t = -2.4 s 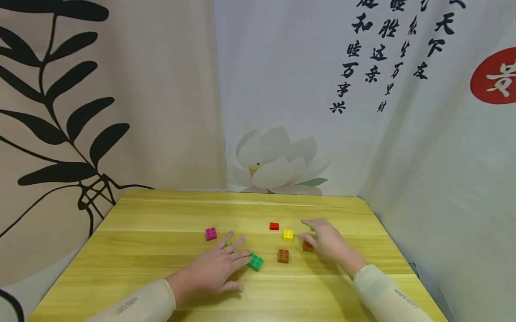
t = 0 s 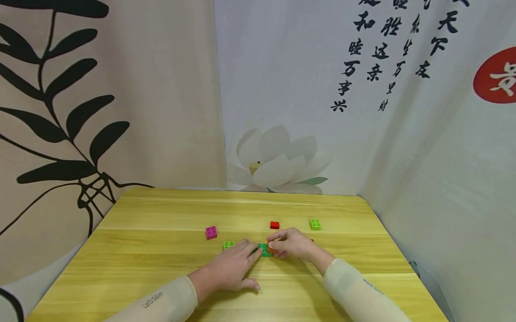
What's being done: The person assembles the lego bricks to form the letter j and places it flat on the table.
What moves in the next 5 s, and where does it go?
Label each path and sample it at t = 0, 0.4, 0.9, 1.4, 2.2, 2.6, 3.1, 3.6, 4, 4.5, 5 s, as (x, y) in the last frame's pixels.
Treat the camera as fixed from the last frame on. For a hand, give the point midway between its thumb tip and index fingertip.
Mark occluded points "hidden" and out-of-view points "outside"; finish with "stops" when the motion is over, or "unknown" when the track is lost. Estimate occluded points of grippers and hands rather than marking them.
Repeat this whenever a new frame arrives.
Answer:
brown square brick: (310, 243) (310, 243) (310, 243) (310, 243) (310, 243) (310, 243) (310, 243) (310, 243) (309, 243) (308, 243) (295, 240)
lime green square brick: (228, 246) (228, 246) (229, 246) (237, 243) (251, 246) stops
right hand: (263, 243) (262, 243) (263, 243) (264, 244) (263, 244) (262, 244) (261, 244) (262, 242) (285, 238) (308, 248) (292, 243)

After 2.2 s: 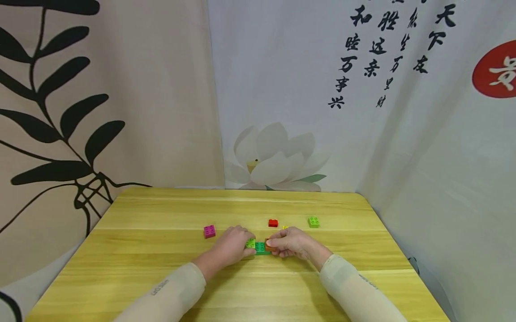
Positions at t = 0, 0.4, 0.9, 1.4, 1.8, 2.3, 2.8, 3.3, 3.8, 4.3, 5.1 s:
brown square brick: (310, 238) (310, 238) (310, 238) (310, 238) (309, 239) (307, 240) (293, 237) (269, 237) (268, 239) stops
left hand: (250, 246) (249, 247) (248, 249) (247, 248) (252, 243) (255, 246) (254, 248) (254, 247) (257, 239) (259, 242) (258, 244)
right hand: (262, 241) (261, 241) (260, 242) (261, 240) (284, 235) (306, 245) (291, 240) (267, 239) (266, 231) (265, 234) (263, 236)

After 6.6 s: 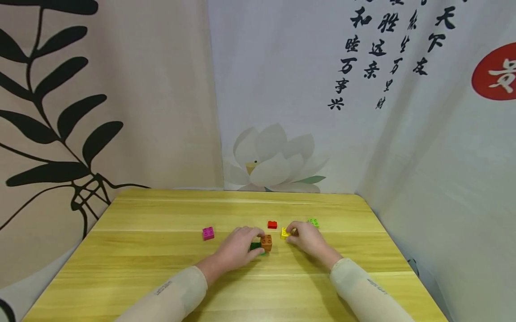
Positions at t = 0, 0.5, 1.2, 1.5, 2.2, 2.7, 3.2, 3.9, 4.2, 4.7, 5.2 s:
yellow square brick: (285, 233) (282, 230) (266, 236) (266, 237) (266, 237) (266, 238) stops
right hand: (282, 237) (278, 234) (262, 232) (265, 226) (263, 231) (261, 234) (260, 235) (261, 233) (281, 227) (320, 220) (307, 225)

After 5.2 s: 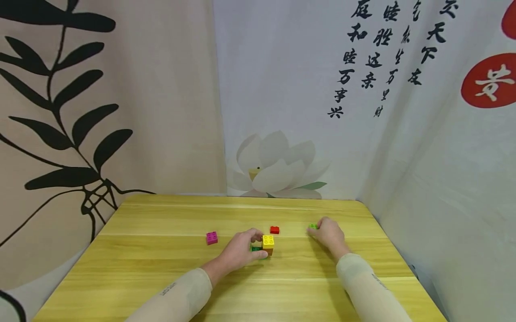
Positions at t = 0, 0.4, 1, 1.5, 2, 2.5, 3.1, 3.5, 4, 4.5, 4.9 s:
lime green square brick: (313, 228) (297, 220) (272, 233) (271, 237) stops
left hand: (261, 245) (263, 244) (266, 243) (266, 243) (266, 244) (266, 242) (265, 239) (266, 241) (266, 241) (266, 241) (244, 233)
right hand: (309, 230) (292, 221) (266, 233) (264, 236) (264, 240) (263, 235) (264, 233) (260, 238) stops

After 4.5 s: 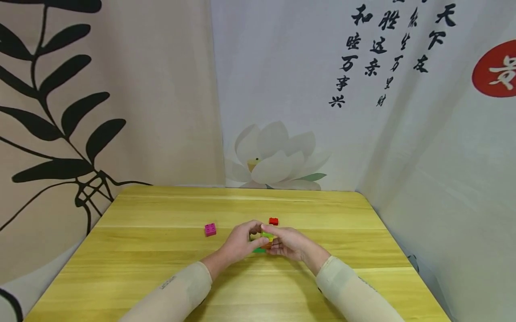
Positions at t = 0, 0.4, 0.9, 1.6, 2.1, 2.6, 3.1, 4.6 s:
magenta square brick: (210, 230) (210, 230) (210, 230) (210, 228) (221, 222) (263, 219) (269, 224) (267, 226)
left hand: (264, 233) (242, 225) (209, 225) (205, 228) (217, 222) (258, 221) (265, 225) (265, 227)
right hand: (258, 230) (258, 230) (266, 227) (266, 231) (265, 232) (268, 230) (269, 227) (265, 229)

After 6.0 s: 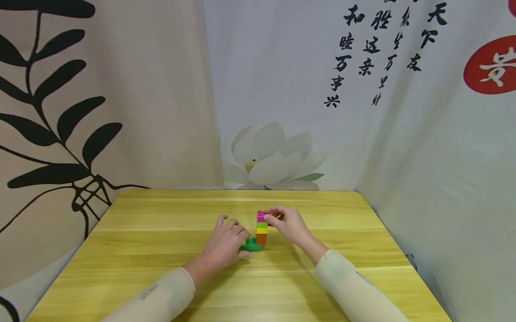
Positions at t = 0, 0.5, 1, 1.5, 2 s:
right hand: (259, 216) (258, 215) (259, 222) (275, 216) (273, 224)

